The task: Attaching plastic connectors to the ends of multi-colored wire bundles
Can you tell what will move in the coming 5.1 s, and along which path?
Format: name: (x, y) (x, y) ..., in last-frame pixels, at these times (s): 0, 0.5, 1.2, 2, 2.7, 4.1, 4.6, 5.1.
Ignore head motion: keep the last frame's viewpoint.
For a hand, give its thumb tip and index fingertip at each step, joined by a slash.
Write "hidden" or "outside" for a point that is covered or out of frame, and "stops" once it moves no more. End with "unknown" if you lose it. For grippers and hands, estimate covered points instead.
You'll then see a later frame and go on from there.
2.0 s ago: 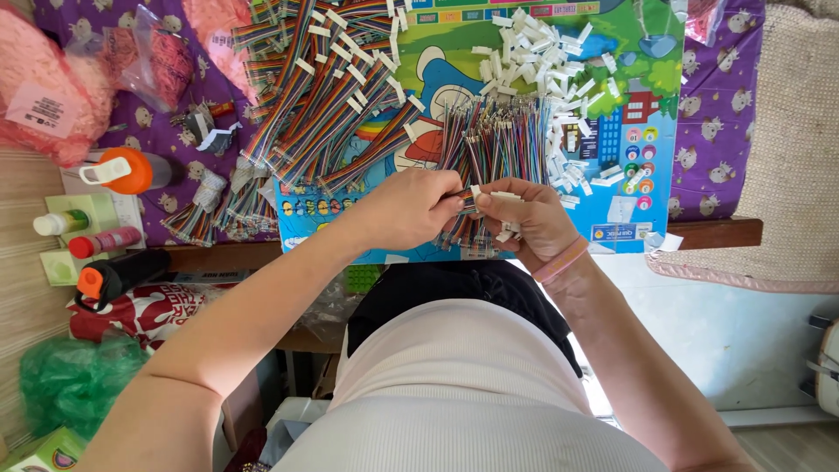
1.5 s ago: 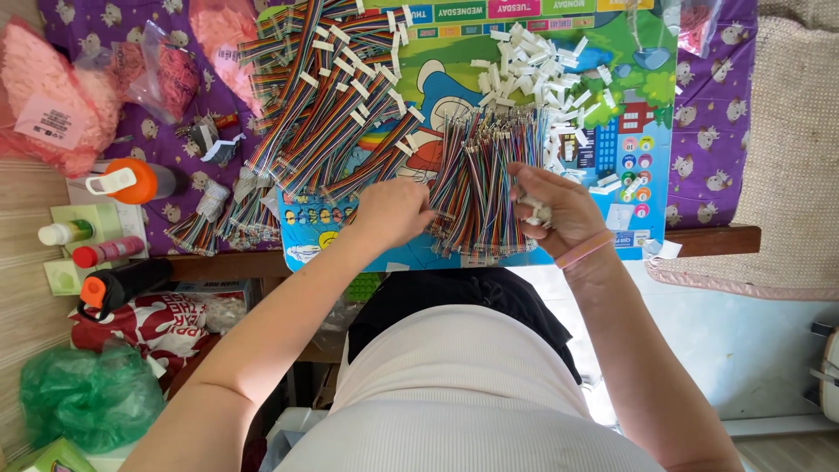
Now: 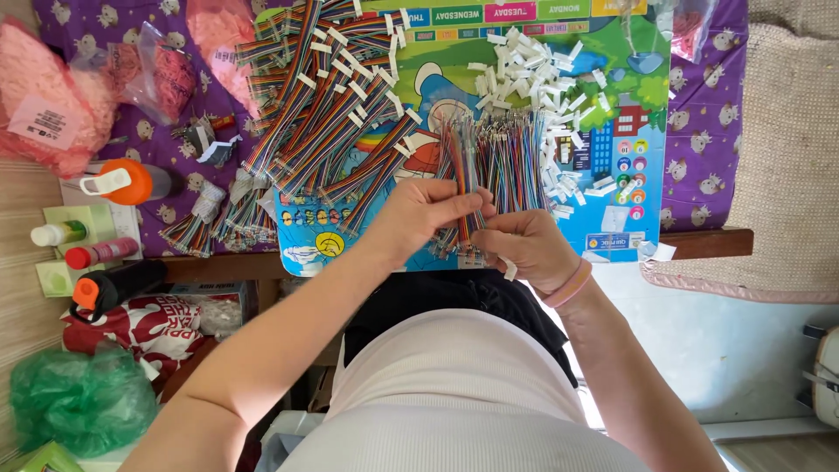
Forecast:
multi-colored wire bundle: (465, 181) (444, 214) (446, 245) (431, 232) (413, 230) stops
handful of white plastic connectors: (509, 267) (532, 234) (519, 219) (520, 224) (526, 240) (529, 252) stops
white plastic connector: hidden hidden hidden (496, 186) (486, 213) (484, 227) stops
left hand: (482, 200)/(486, 197) (478, 166)/(483, 169) (491, 207)/(493, 209) (482, 213)/(487, 221) (469, 227)/(467, 234) (464, 236)/(468, 245) stops
right hand: (477, 241)/(476, 248) (513, 182)/(495, 202) (496, 169)/(493, 192) (500, 198)/(483, 170) (495, 223)/(483, 209) (490, 235)/(482, 226) stops

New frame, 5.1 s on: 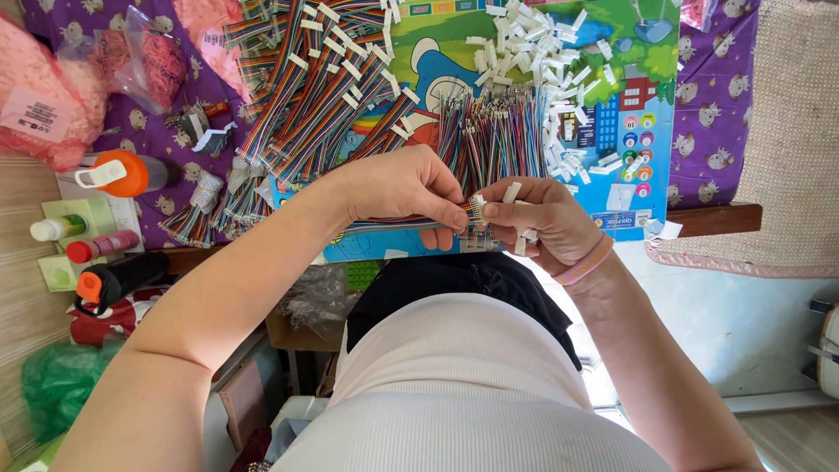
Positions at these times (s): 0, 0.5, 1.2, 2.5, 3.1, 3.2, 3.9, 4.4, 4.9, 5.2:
left hand: (464, 224)/(471, 229) (471, 220)/(475, 222) (466, 220)/(473, 222) (468, 212)/(472, 227) (475, 214)/(480, 227) (476, 217)/(480, 230) (465, 224)/(471, 228) (463, 208)/(476, 216) (464, 195)/(476, 217) (467, 192)/(470, 214)

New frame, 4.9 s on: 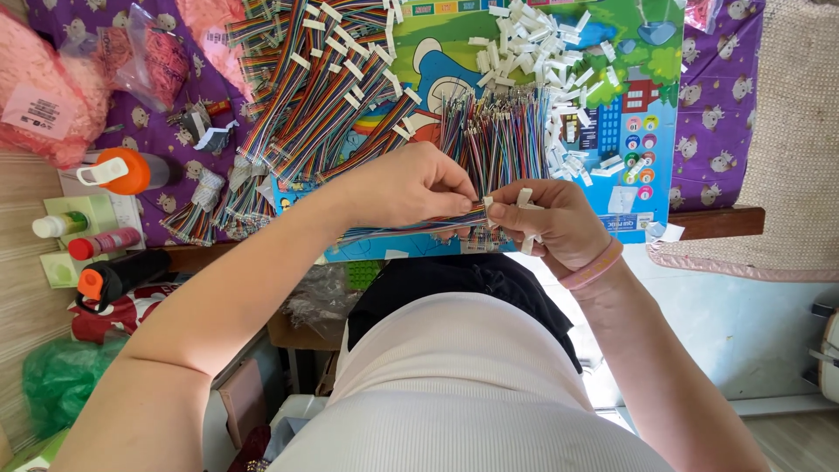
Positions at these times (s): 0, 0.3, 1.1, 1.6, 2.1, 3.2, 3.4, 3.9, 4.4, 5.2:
multi-colored wire bundle: (412, 227) (415, 228) (428, 211) (424, 206) (402, 187) (366, 172) (337, 188) (358, 182) stops
multi-colored wire bundle: hidden hidden hidden hidden hidden hidden hidden hidden (495, 176) (499, 118)
handful of white plastic connectors: (530, 240) (530, 238) (520, 231) (509, 232) (515, 226) (528, 207) (572, 198) (553, 247) (532, 253) (527, 253)
white plastic connector: (488, 207) (488, 207) (490, 191) (479, 190) (485, 188) (436, 166) (425, 161) (397, 149) stops
left hand: (462, 198)/(474, 220) (466, 195)/(468, 217) (466, 202)/(464, 229) (460, 203)/(454, 232) (464, 191)/(450, 194) (427, 170)/(415, 177) (432, 175)/(421, 174) (485, 210)/(468, 206) (487, 208)/(476, 211) (499, 193)/(492, 194)
right hand: (489, 213)/(487, 208) (488, 213)/(487, 209) (489, 197)/(487, 196) (482, 195)/(477, 195) (489, 191)/(482, 192) (520, 165)/(500, 178) (574, 150)/(553, 159) (534, 217)/(534, 238) (509, 219)/(505, 228) (500, 205)/(512, 239)

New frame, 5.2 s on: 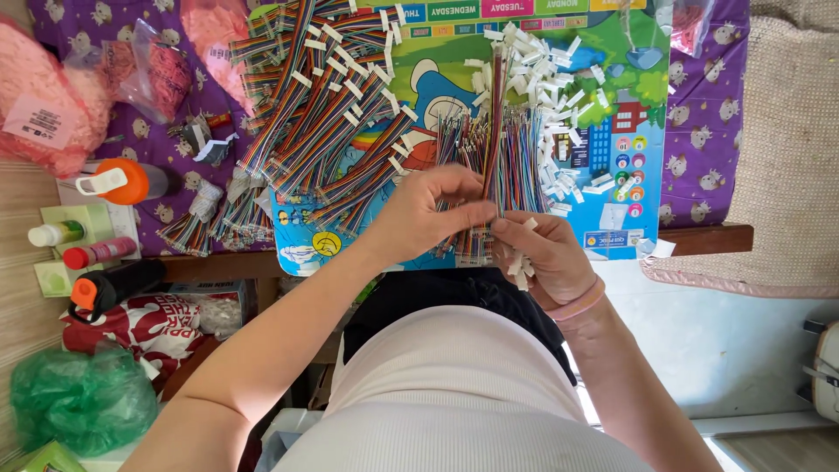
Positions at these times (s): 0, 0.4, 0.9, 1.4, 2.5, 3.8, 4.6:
multi-colored wire bundle: (494, 138) (476, 148) (453, 162) (447, 182) (437, 250) (419, 262) (402, 251)
handful of white plastic connectors: (520, 267) (509, 267) (507, 272) (516, 283) (509, 237) (514, 251) (526, 263)
white plastic connector: hidden hidden hidden hidden hidden (483, 215) (480, 232)
left hand: (494, 210)/(486, 210) (499, 212)/(503, 207) (485, 204)/(490, 196) (446, 136)/(458, 137) (486, 224)/(482, 223) (474, 246)/(478, 245) (458, 253)/(461, 254)
right hand: (495, 220)/(506, 254) (483, 223)/(483, 240) (474, 231)/(474, 249) (475, 249)/(476, 264) (484, 174)/(478, 190) (486, 219)/(471, 206) (493, 238)/(479, 223)

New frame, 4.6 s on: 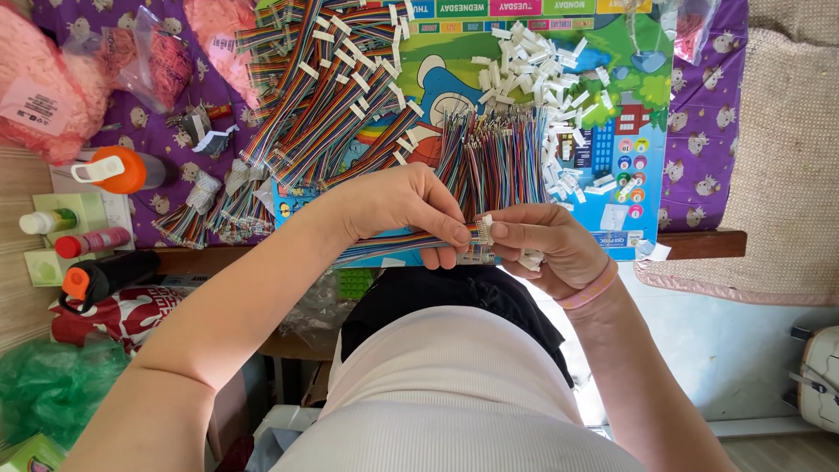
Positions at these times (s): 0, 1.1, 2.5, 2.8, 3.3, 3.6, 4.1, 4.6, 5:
multi-colored wire bundle: (409, 243) (399, 241) (412, 249) (407, 243) (414, 227) (419, 223) (422, 232) (364, 183) (364, 171)
handful of white plastic connectors: (531, 258) (529, 261) (516, 260) (518, 258) (509, 263) (514, 255) (511, 251) (546, 231) (550, 244)
white plastic connector: (486, 227) (482, 231) (484, 220) (485, 215) (476, 225) (487, 212) (482, 207) (410, 144) (396, 131)
left hand: (467, 245)/(469, 247) (462, 247)/(464, 247) (472, 239)/(470, 246) (470, 234)/(469, 240) (458, 236)/(459, 252) (474, 222)/(471, 243) (477, 219)/(465, 241) (409, 163)/(405, 177) (499, 259)/(491, 215)
right hand: (499, 233)/(485, 218) (494, 238)/(482, 221) (486, 225)/(481, 220) (489, 221)/(484, 220) (476, 234)/(480, 225) (488, 220)/(485, 217) (488, 214)/(481, 213) (533, 190)/(528, 196) (537, 230)/(541, 248)

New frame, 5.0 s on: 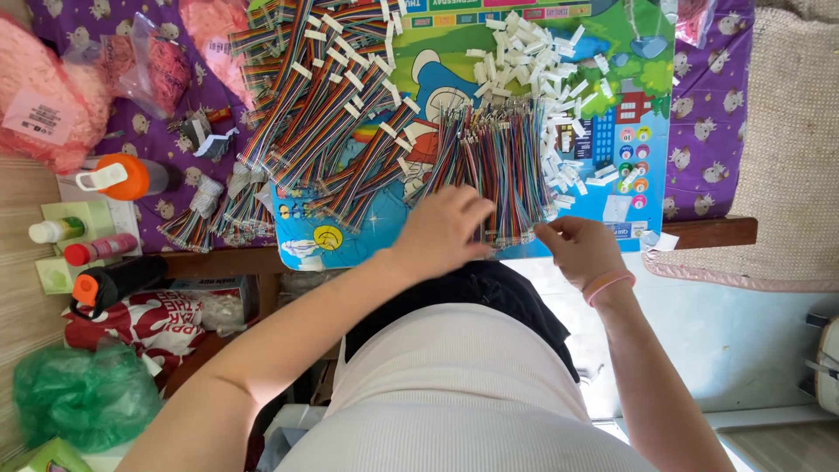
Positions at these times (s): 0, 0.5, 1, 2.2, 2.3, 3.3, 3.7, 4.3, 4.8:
multi-colored wire bundle: hidden (519, 174) (508, 155) (477, 152) (465, 162) (455, 219) (473, 229) (471, 237) (469, 238)
handful of white plastic connectors: (548, 237) (554, 253) (560, 270) (527, 268) (525, 274) (546, 235) (544, 230) (531, 227) (546, 220)
left hand: (498, 253)/(489, 209) (512, 241)/(505, 225) (528, 225)/(539, 210) (497, 169)/(508, 170) (470, 130)/(483, 133) (475, 163)/(483, 165) (501, 182)/(508, 180) (510, 189)/(514, 181) (509, 196)/(510, 193)
right hand: (537, 223)/(542, 241) (531, 225)/(529, 238) (529, 227)/(531, 239) (497, 227)/(493, 236) (493, 232)/(487, 239) (522, 177)/(512, 182) (522, 167)/(513, 166) (516, 172)/(526, 152) (530, 153)/(506, 171)

